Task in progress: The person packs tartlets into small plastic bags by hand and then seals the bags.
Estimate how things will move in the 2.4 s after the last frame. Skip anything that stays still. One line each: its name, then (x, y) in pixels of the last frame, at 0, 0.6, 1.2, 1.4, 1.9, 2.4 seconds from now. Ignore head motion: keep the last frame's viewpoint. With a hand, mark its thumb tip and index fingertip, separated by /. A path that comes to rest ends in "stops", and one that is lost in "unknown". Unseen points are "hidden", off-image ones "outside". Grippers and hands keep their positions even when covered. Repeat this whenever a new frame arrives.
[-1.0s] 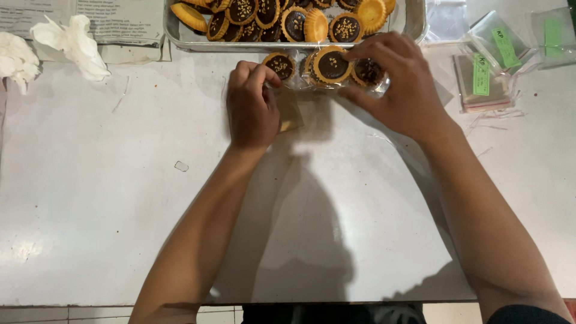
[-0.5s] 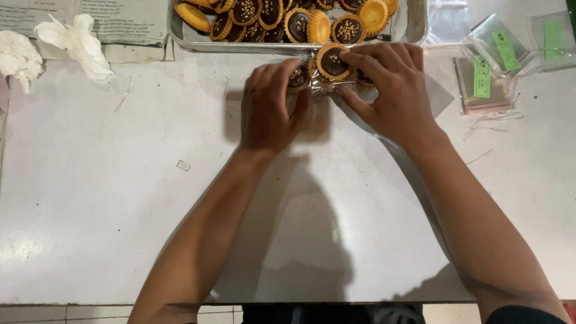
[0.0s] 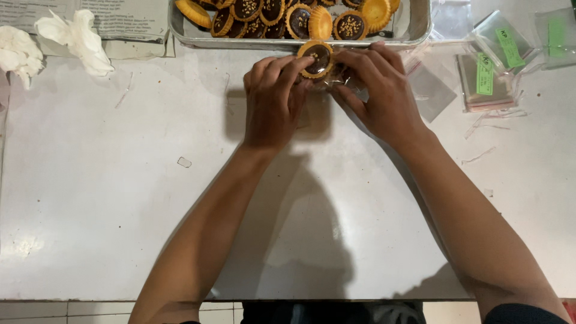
bagged chocolate tartlet: (316, 59) (303, 63) (287, 64) (287, 63) (282, 63) (282, 62)
left hand: (312, 81)/(310, 58) (302, 88)/(297, 59) (302, 83)/(278, 60) (300, 77)/(279, 63) (301, 81)/(293, 53) (287, 76)/(293, 54)
right hand: (329, 86)/(337, 59) (337, 85)/(335, 69) (345, 92)/(353, 59) (349, 86)/(357, 57) (355, 87)/(350, 62) (337, 79)/(357, 63)

